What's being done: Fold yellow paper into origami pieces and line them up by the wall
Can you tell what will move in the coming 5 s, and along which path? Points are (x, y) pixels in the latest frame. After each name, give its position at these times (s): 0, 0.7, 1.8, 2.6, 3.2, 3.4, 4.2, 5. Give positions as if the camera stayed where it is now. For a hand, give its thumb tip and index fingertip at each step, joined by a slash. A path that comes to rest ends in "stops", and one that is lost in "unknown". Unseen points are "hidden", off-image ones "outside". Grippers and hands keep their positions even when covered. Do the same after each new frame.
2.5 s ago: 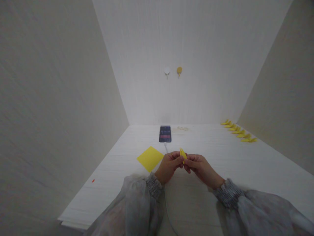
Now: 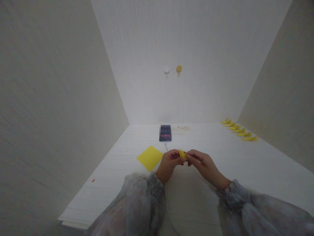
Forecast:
left hand: (186, 160)/(185, 155) (188, 163)/(187, 159) (186, 157)/(188, 157) (184, 155)/(186, 153) (187, 158)/(186, 153) (187, 157)/(183, 150) (185, 154)/(182, 152) (183, 154)/(179, 148)
right hand: (188, 156)/(185, 160) (186, 159)/(188, 161) (189, 157)/(189, 160) (186, 158)/(182, 155) (187, 157)/(183, 154) (188, 155)/(184, 153) (187, 154)/(188, 152) (187, 156)/(187, 156)

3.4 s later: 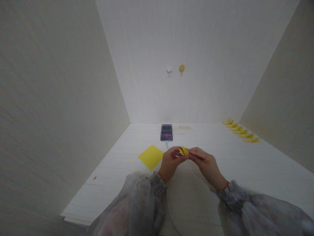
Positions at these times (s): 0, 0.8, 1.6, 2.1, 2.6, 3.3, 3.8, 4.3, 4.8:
left hand: (188, 157)/(184, 150) (186, 154)/(183, 151) (184, 154)/(180, 148) (187, 157)/(186, 155) (187, 157)/(185, 157) (190, 161)/(188, 160) (185, 155)/(184, 153) (186, 157)/(179, 149) (185, 156)/(181, 150)
right hand: (189, 155)/(185, 152) (189, 154)/(189, 152) (188, 156)/(188, 155) (188, 157)/(189, 159) (188, 156)/(187, 156) (189, 156)/(188, 156) (187, 157)/(187, 149) (189, 155)/(191, 151) (190, 155)/(190, 150)

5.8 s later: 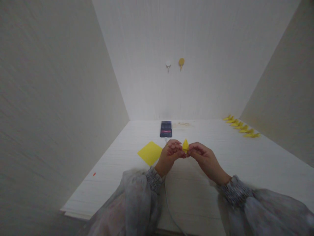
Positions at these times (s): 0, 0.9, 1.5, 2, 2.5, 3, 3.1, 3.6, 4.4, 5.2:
left hand: (184, 153)/(181, 145) (184, 153)/(182, 150) (185, 152)/(174, 145) (185, 151)/(173, 146) (186, 153)/(173, 146) (184, 152)/(172, 147) (183, 152)/(173, 147) (186, 153)/(177, 145) (186, 155)/(177, 144) (186, 151)/(186, 148)
right hand: (189, 152)/(189, 150) (189, 153)/(186, 154) (187, 152)/(187, 151) (187, 151)/(187, 154) (186, 151)/(187, 155) (184, 151)/(184, 154) (184, 151)/(185, 155) (188, 148)/(189, 154) (189, 147)/(191, 154) (188, 151)/(188, 154)

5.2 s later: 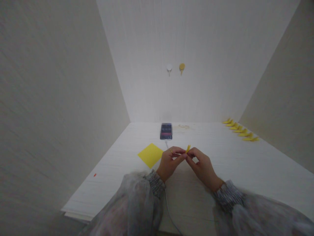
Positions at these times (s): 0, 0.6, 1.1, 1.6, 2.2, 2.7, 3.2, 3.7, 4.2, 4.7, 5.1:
folded yellow origami piece: (188, 150) (185, 151) (184, 154) (184, 153) (184, 153) (185, 154) (185, 153) (186, 155) stops
left hand: (186, 156)/(185, 152) (184, 154)/(180, 148) (184, 156)/(181, 152) (183, 156)/(181, 152) (183, 155)/(181, 151) (185, 156)/(182, 152) (184, 155)/(182, 152) (184, 157)/(184, 155) (185, 158)/(183, 155) (184, 157)/(178, 152) (184, 157)/(172, 150)
right hand: (187, 155)/(188, 158) (187, 154)/(189, 153) (188, 154)/(187, 151) (187, 154)/(187, 152) (187, 154)/(187, 151) (188, 154)/(187, 148) (186, 156)/(184, 153) (188, 157)/(188, 156) stops

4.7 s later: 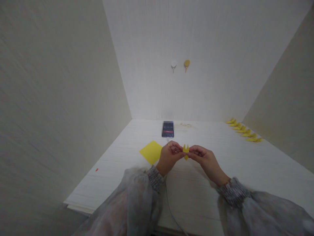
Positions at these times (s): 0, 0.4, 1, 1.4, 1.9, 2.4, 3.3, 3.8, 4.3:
left hand: (187, 154)/(181, 149) (186, 154)/(174, 146) (187, 153)/(178, 145) (186, 149)/(184, 147) (185, 147)/(186, 147) (185, 148)/(185, 147) (185, 148)/(185, 147) (185, 147)/(187, 148) (186, 148)/(187, 150)
right hand: (188, 153)/(188, 152) (188, 154)/(189, 154) (187, 153)/(187, 153) (187, 153)/(189, 157) (187, 155)/(188, 158) stops

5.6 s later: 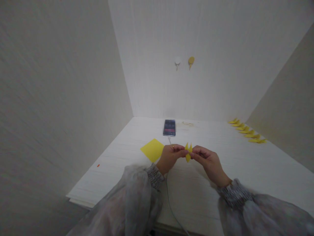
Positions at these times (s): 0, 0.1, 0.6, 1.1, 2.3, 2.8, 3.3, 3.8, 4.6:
folded yellow origami piece: (188, 152) (188, 152) (188, 152) (188, 155) (188, 156) (188, 158) (188, 157) (187, 159) (187, 161)
right hand: (191, 154)/(192, 156) (191, 153)/(191, 155) (190, 153)/(190, 155) (192, 151)/(189, 152) (193, 151)/(191, 155) (193, 151)/(191, 154) (195, 149)/(191, 152) (193, 151)/(189, 150) (195, 156)/(193, 157)

